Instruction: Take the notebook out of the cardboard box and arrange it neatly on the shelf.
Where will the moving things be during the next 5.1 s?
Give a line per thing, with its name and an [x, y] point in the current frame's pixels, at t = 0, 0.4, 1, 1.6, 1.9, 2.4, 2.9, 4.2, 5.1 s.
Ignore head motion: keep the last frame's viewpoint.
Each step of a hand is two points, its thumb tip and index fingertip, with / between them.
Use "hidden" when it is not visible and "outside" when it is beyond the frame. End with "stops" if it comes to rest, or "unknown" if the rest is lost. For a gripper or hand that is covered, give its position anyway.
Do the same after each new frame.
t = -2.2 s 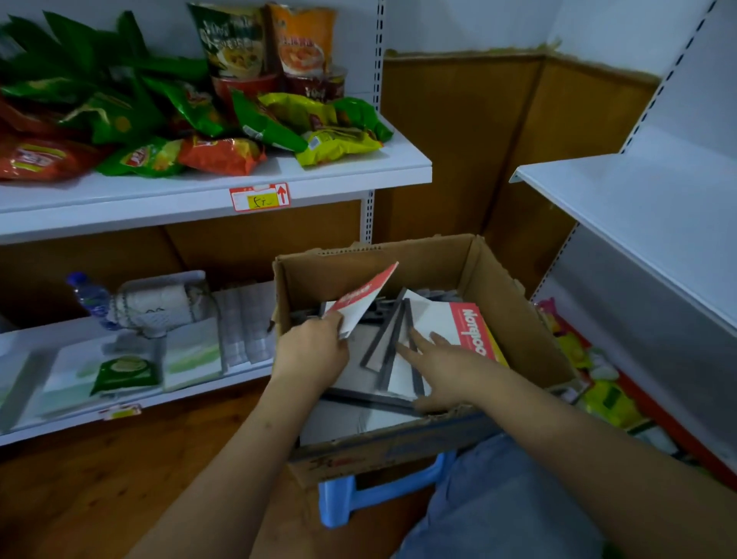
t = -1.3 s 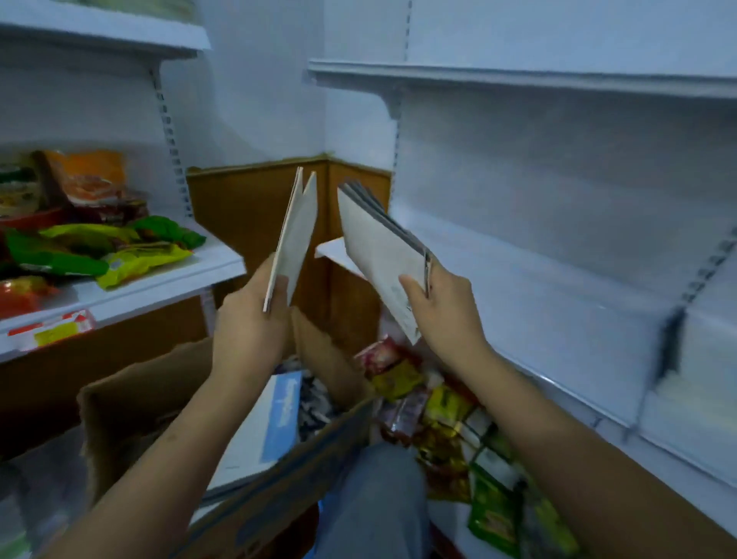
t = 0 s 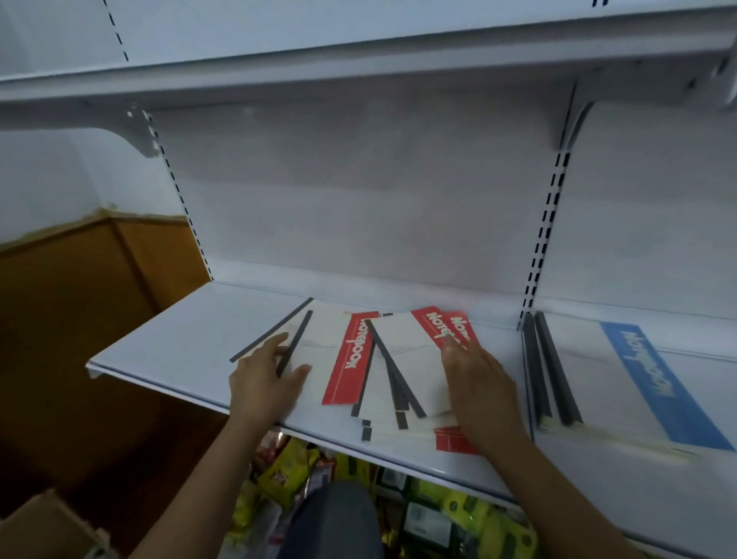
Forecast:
red-striped notebook: [328, 355] [339, 359] [331, 361] [403, 322] [420, 371] [355, 332] [328, 333] [464, 315] [622, 371]
stack of red and yellow notebooks: [420, 369] [433, 369] [447, 367] [412, 414] [424, 432] [336, 402] [311, 390] [464, 330] [614, 422]
left hand: [308, 361]/[286, 335] [330, 370]/[298, 357] [300, 353]/[307, 348] [385, 347]/[381, 335] [405, 367]/[392, 372] [351, 314]/[340, 322] [319, 332]/[298, 342] [438, 352]/[430, 314] [572, 414]/[561, 356]
right hand: [440, 352]/[445, 346] [439, 368]/[482, 350] [472, 361]/[471, 352] [427, 333]/[439, 324] [445, 366]/[459, 359] [385, 344]/[386, 340] [346, 344]/[355, 342] [504, 298]/[502, 305] [642, 345]/[636, 369]

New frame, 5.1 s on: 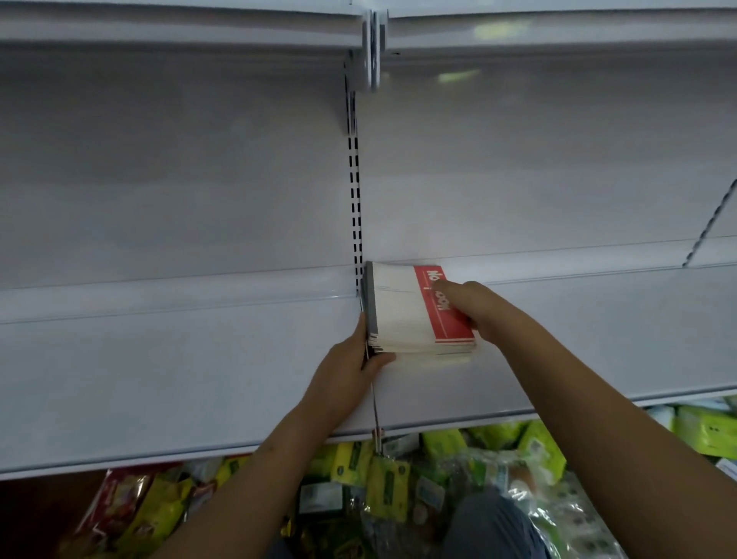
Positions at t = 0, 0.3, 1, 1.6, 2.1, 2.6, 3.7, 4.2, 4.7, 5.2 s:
red-striped notebook: [417, 304] [409, 305] [412, 305] [615, 292] [697, 282] [703, 279] [695, 262] stops
stack of red and yellow notebooks: [420, 345] [415, 348] [428, 345] [665, 313] outside outside [713, 270] hidden hidden hidden
stack of notebooks with blue-striped top: [424, 358] [424, 358] [426, 360] [640, 332] [710, 322] [710, 320] [665, 287] stops
left hand: [393, 349]/[381, 306] [386, 352]/[379, 316] [397, 308]/[400, 317] [642, 284]/[634, 296] outside/[728, 277] [706, 256]/[684, 272] [620, 322]/[595, 285] [62, 488]/[12, 451] unknown
right hand: [434, 284]/[436, 303] [434, 281]/[422, 301] [442, 279]/[434, 304] [663, 276]/[667, 296] outside outside outside [335, 328]/[339, 301] outside outside

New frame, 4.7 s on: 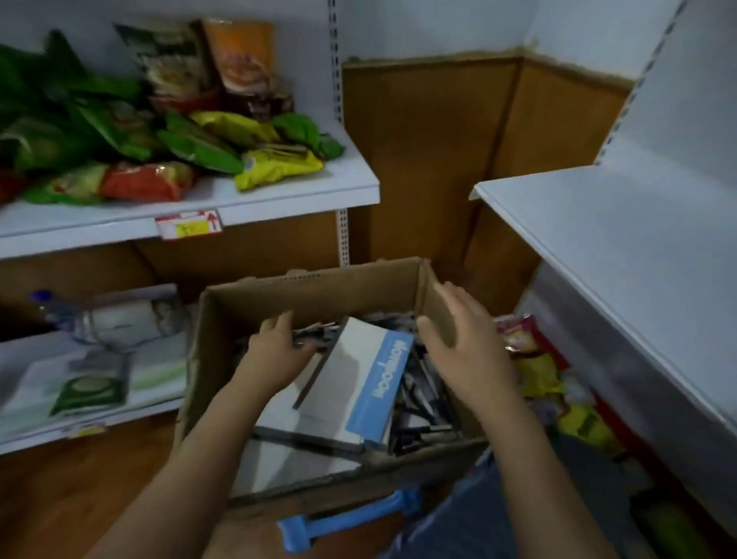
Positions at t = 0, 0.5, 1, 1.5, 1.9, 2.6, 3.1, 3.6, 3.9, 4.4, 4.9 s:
blue-striped notebook: [357, 380] [359, 372] [367, 354] [379, 364] [376, 367] [397, 297] outside outside outside hidden hidden
blue-striped notebook: [288, 467] [288, 467] [288, 467] [288, 467] [289, 460] [194, 400] [481, 283] outside outside outside outside
red-striped notebook: [294, 406] [292, 403] [345, 380] [308, 388] [305, 393] [304, 321] [565, 255] outside outside outside hidden
white notebooks with dark spines: hidden hidden hidden hidden hidden [340, 367] [564, 330] outside stops
white notebook with dark spine: hidden hidden hidden hidden [356, 438] [408, 403] [624, 415] outside stops
left hand: [314, 338]/[292, 308] [318, 387]/[298, 356] [295, 395]/[326, 364] [303, 431]/[284, 359] [283, 422]/[275, 378] [210, 336]/[216, 331] [446, 245]/[451, 254] outside outside outside outside
right hand: [419, 314]/[437, 278] [363, 375]/[388, 365] [385, 354]/[387, 352] [395, 373]/[398, 366] [395, 369]/[405, 349] [430, 304]/[422, 273] outside outside unknown

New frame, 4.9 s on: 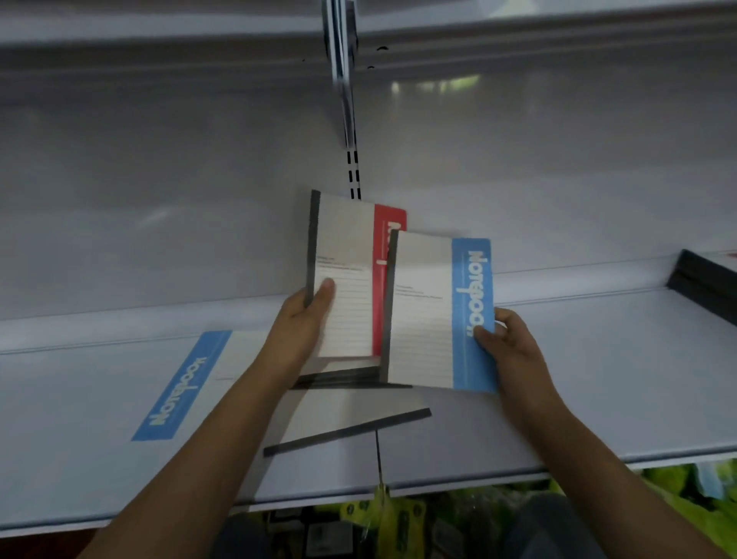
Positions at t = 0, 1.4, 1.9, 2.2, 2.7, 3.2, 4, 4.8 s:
blue-striped notebook: [440, 311] [468, 274] [507, 265] [483, 297] [468, 265] [425, 291] [419, 310] [430, 297]
blue-striped notebook: [207, 384] [207, 384] [207, 384] [207, 384] [207, 384] [229, 377] [301, 385] [325, 315]
red-striped notebook: [351, 277] [395, 210] [453, 209] [545, 259] [439, 194] hidden hidden hidden
white notebooks with dark spines: [340, 372] [442, 370] [480, 357] [508, 374] [461, 355] [439, 365] [449, 384] [452, 378]
white notebook with dark spine: [346, 415] [346, 415] [361, 377] [336, 355] [381, 287] [354, 271] hidden hidden
left hand: [334, 277]/[346, 287] [399, 281]/[404, 284] [403, 356]/[395, 322] [356, 404]/[365, 387] [362, 267]/[378, 259] [246, 354]/[196, 350] [245, 403]/[218, 425] [305, 261]/[317, 270]
right hand: [476, 327]/[477, 320] [506, 281]/[506, 283] [532, 280]/[536, 270] [513, 304]/[521, 292] [497, 283]/[489, 278] [451, 297]/[452, 279] [448, 312]/[447, 300] [453, 298]/[447, 281]

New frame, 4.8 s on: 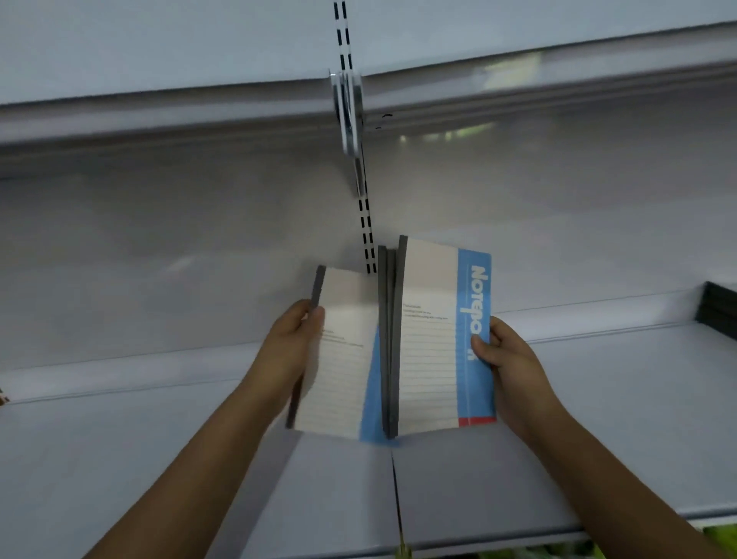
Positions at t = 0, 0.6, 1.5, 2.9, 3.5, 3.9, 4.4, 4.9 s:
blue-striped notebook: [444, 337] [450, 347] outside outside outside outside outside outside
blue-striped notebook: [340, 357] [456, 272] hidden hidden hidden hidden hidden hidden
left hand: [320, 304]/[332, 313] [430, 357]/[417, 333] [661, 386]/[629, 365] outside outside outside outside [639, 346]/[584, 297]
right hand: [468, 337]/[461, 320] [486, 327]/[486, 305] outside outside outside outside outside outside

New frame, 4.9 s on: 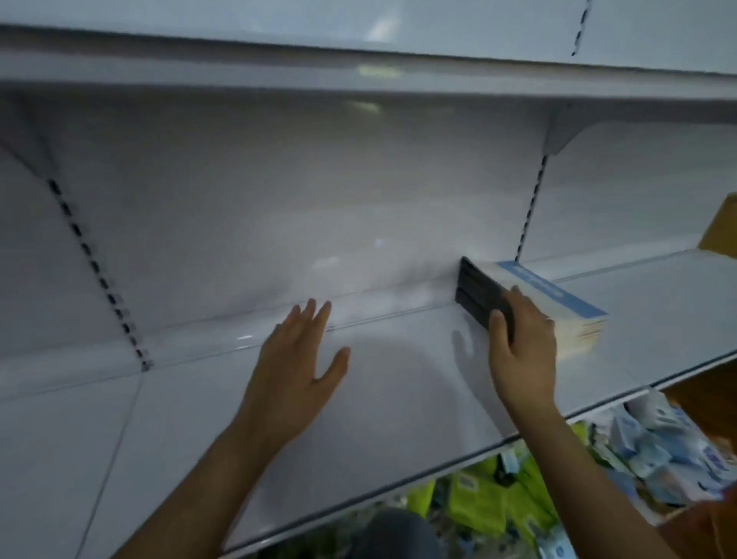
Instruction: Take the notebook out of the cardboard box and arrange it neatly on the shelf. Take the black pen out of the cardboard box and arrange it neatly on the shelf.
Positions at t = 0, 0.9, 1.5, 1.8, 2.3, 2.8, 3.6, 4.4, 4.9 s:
bunch of black pens: hidden hidden hidden hidden hidden hidden hidden [74, 405] [55, 420]
bunch of black pens: hidden hidden hidden hidden hidden hidden hidden [144, 389] [120, 389]

